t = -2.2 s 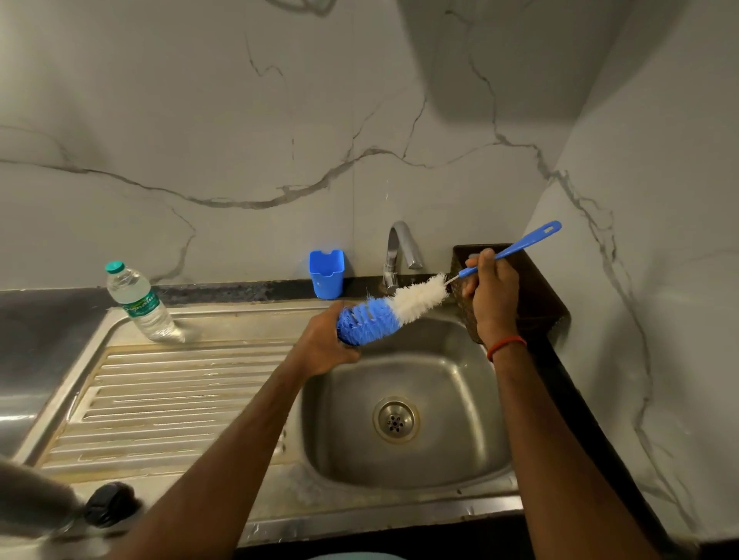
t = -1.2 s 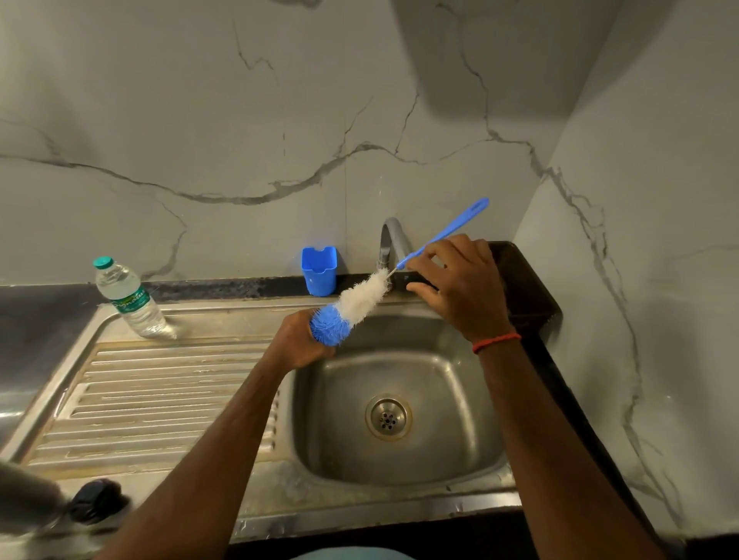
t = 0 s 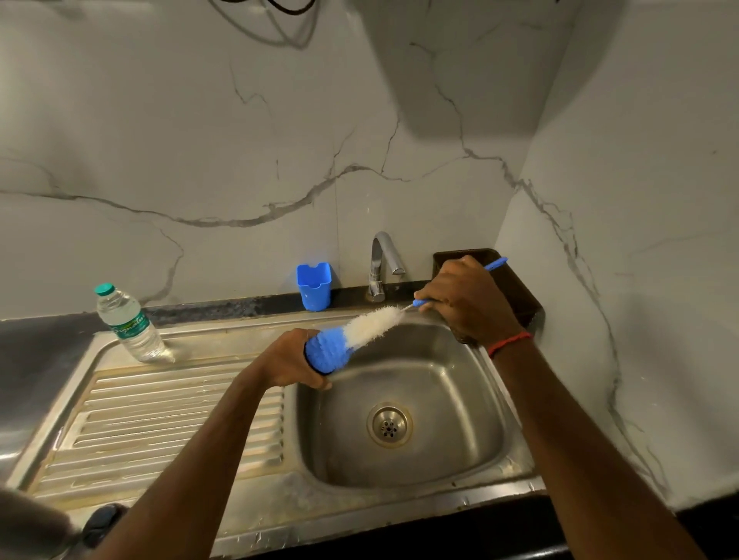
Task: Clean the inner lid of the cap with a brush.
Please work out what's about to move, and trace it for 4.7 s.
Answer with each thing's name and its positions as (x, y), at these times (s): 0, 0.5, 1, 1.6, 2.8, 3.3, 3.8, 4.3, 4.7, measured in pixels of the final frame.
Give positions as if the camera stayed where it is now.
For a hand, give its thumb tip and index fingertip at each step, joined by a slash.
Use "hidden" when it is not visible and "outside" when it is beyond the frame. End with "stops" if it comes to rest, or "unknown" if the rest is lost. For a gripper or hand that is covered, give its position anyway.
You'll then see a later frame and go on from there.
blue and white bottle brush: (395, 314) (412, 313) (430, 331) (432, 320) (462, 332) (437, 322) (435, 316) (412, 322) (401, 346)
steel thermos cap with black lining: (312, 354) (324, 351) (336, 349) (345, 348) (375, 380) (353, 372) (319, 332) (331, 341) (327, 350)
left hand: (326, 382)/(328, 345) (338, 379)/(344, 331) (352, 376)/(346, 295) (361, 369)/(347, 283) (359, 356)/(358, 353) (353, 345)/(368, 384) (311, 316)/(326, 323) (318, 324)/(330, 321) (308, 329)/(323, 325)
right hand: (421, 300)/(426, 301) (438, 295)/(440, 296) (456, 324)/(462, 330) (454, 311)/(462, 311) (475, 314)/(501, 324) (456, 305)/(458, 302) (466, 315)/(469, 318) (443, 327)/(434, 331) (430, 355)/(421, 356)

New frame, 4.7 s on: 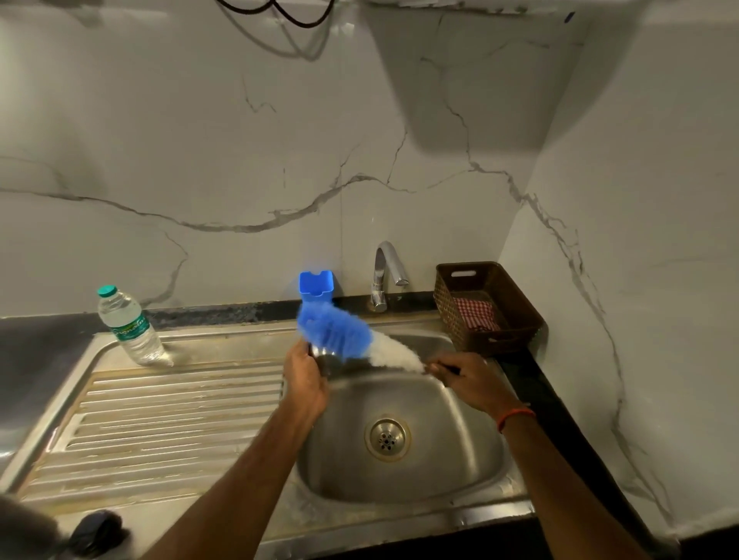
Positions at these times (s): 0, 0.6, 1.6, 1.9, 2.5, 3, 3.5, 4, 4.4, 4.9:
blue and white bottle brush: (402, 358) (388, 350) (402, 358) (365, 339) (380, 365) (379, 354) (370, 349) (355, 345) (352, 359) (362, 349)
steel thermos cap with black lining: (327, 360) (333, 351) (320, 335) (328, 346) (313, 342) (330, 350) (334, 356) (331, 355) (327, 365) (325, 354)
left hand: (308, 337)/(323, 334) (319, 330)/(335, 322) (304, 321)/(320, 321) (312, 330)/(327, 332) (304, 328)/(319, 322) (284, 319)/(341, 336) (291, 322)/(346, 339) (285, 325)/(335, 330) (296, 324)/(324, 331) (276, 320)/(322, 315)
right hand: (431, 369)/(422, 369) (413, 363)/(417, 378) (426, 383)/(423, 398) (391, 366)/(392, 375) (402, 388)/(398, 390) (400, 379)/(401, 389) (387, 375)/(390, 387) (379, 372)/(371, 373) (374, 375)/(366, 379) (399, 370)/(400, 389)

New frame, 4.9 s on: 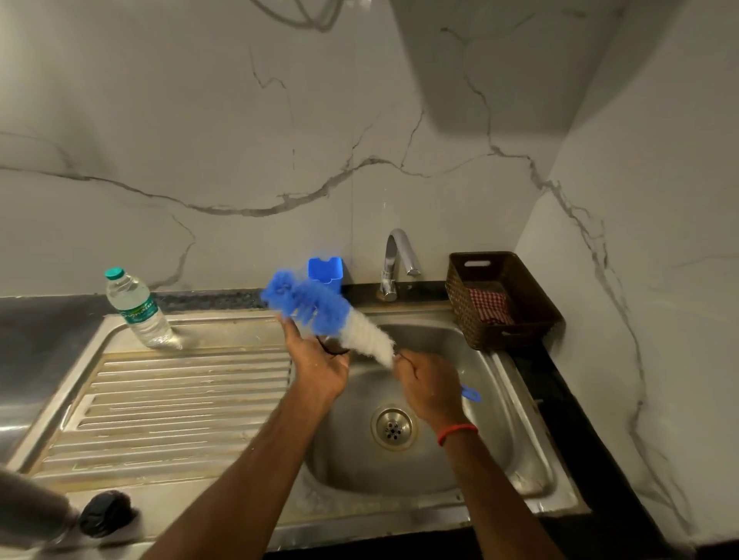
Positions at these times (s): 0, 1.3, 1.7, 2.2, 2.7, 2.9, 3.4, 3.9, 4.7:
blue and white bottle brush: (371, 341) (387, 360) (407, 351) (414, 327) (415, 342) (412, 346) (402, 350) (397, 348) (395, 316)
steel thermos cap with black lining: (333, 344) (322, 334) (325, 327) (337, 317) (296, 324) (302, 338) (301, 340) (293, 339) (274, 323)
left hand: (283, 308)/(330, 304) (292, 302)/(336, 305) (318, 294)/(332, 302) (344, 337)/(322, 302) (295, 301)/(313, 311) (302, 292)/(321, 321) (302, 303)/(314, 322) (293, 304)/(303, 320) (270, 305)/(273, 307)
right hand: (409, 363)/(409, 382) (410, 382)/(409, 398) (426, 381)/(424, 396) (438, 359)/(437, 349) (448, 351)/(444, 340) (443, 352)/(445, 341) (431, 354)/(431, 353) (422, 351)/(423, 350) (409, 352)/(402, 350)

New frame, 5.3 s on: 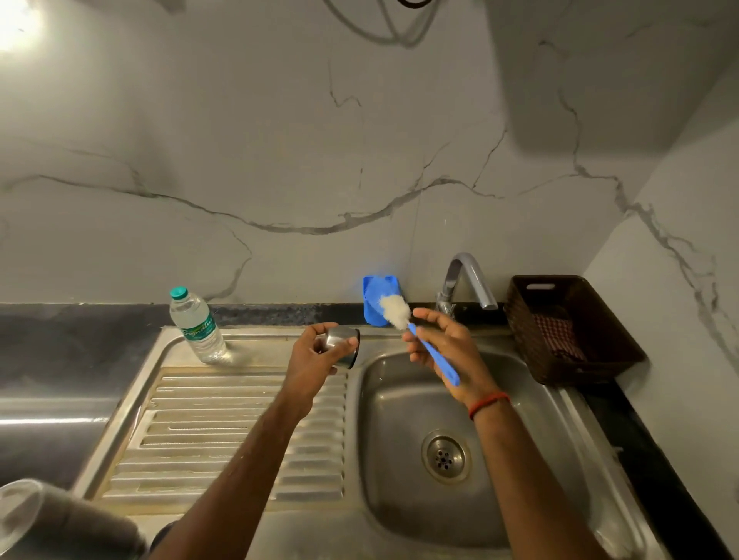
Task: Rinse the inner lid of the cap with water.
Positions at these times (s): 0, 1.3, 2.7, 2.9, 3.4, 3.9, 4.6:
blue and white bottle brush: (402, 318) (374, 263) stops
steel thermos cap with black lining: (342, 346) (390, 343) (469, 364) (468, 362) (470, 353) (466, 357) (454, 364)
left hand: (353, 340)/(337, 328) (383, 328)/(391, 334) (455, 314)/(442, 313) (451, 312)/(444, 320) (449, 324)/(452, 340) (431, 341)/(438, 351) (436, 358)/(448, 365)
right hand: (417, 330)/(412, 316) (397, 345)/(401, 316) (455, 377)/(472, 348) (454, 375)/(469, 345) (457, 376)/(466, 340) (451, 375)/(460, 343) (468, 345)/(457, 360)

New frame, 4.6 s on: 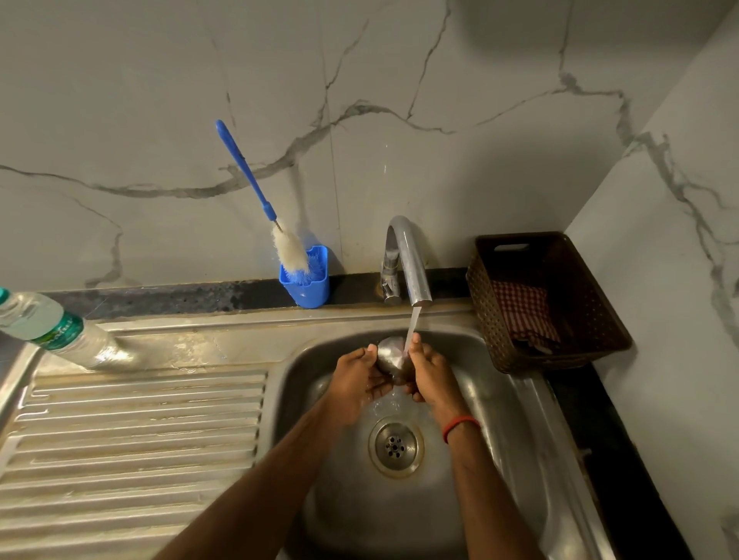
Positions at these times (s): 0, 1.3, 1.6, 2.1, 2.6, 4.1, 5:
steel thermos cap with black lining: (395, 358) (406, 337) (407, 345) (403, 352) (414, 365) (411, 358) (420, 383)
left hand: (373, 350)/(389, 357) (376, 344)/(391, 355) (368, 336)/(382, 346) (371, 337)/(384, 347) (358, 322)/(366, 328) (409, 299)/(396, 275) (377, 397)/(373, 362)
right hand: (410, 336)/(399, 352) (384, 366)/(405, 320) (390, 372)/(406, 323) (396, 370)/(410, 328) (423, 358)/(391, 356) (425, 344)/(407, 348) (400, 409)/(415, 366)

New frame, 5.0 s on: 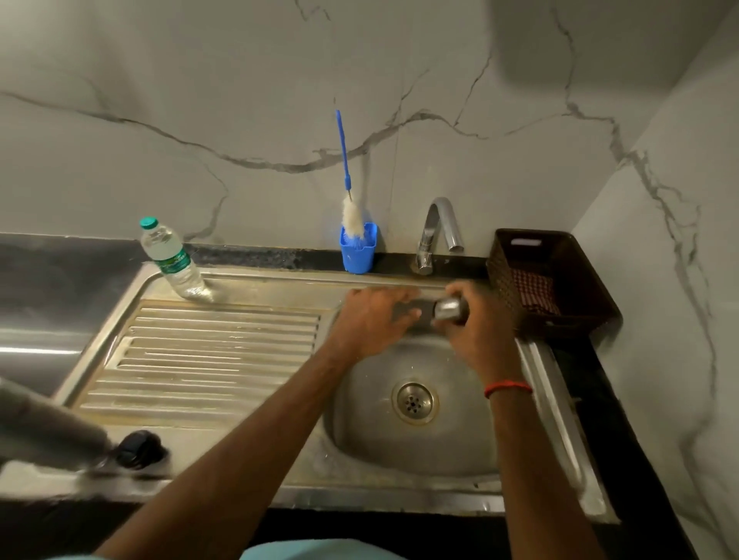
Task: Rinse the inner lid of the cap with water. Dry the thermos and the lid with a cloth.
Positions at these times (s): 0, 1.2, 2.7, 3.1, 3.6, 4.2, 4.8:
steel thermos cap with black lining: (449, 309) (226, 403) hidden (204, 442) (204, 442) (204, 442) hidden
left hand: (418, 311)/(416, 291) (193, 340)/(193, 313) (320, 354)/(322, 344) (395, 316)/(399, 313) (445, 290)/(452, 268) (445, 323)/(443, 295) (509, 301)/(505, 254)
right hand: (434, 323)/(448, 293) (218, 431)/(202, 385) (351, 364)/(347, 355) (424, 306)/(425, 300) (458, 279)/(461, 277) (473, 301)/(476, 293) (523, 279)/(525, 273)

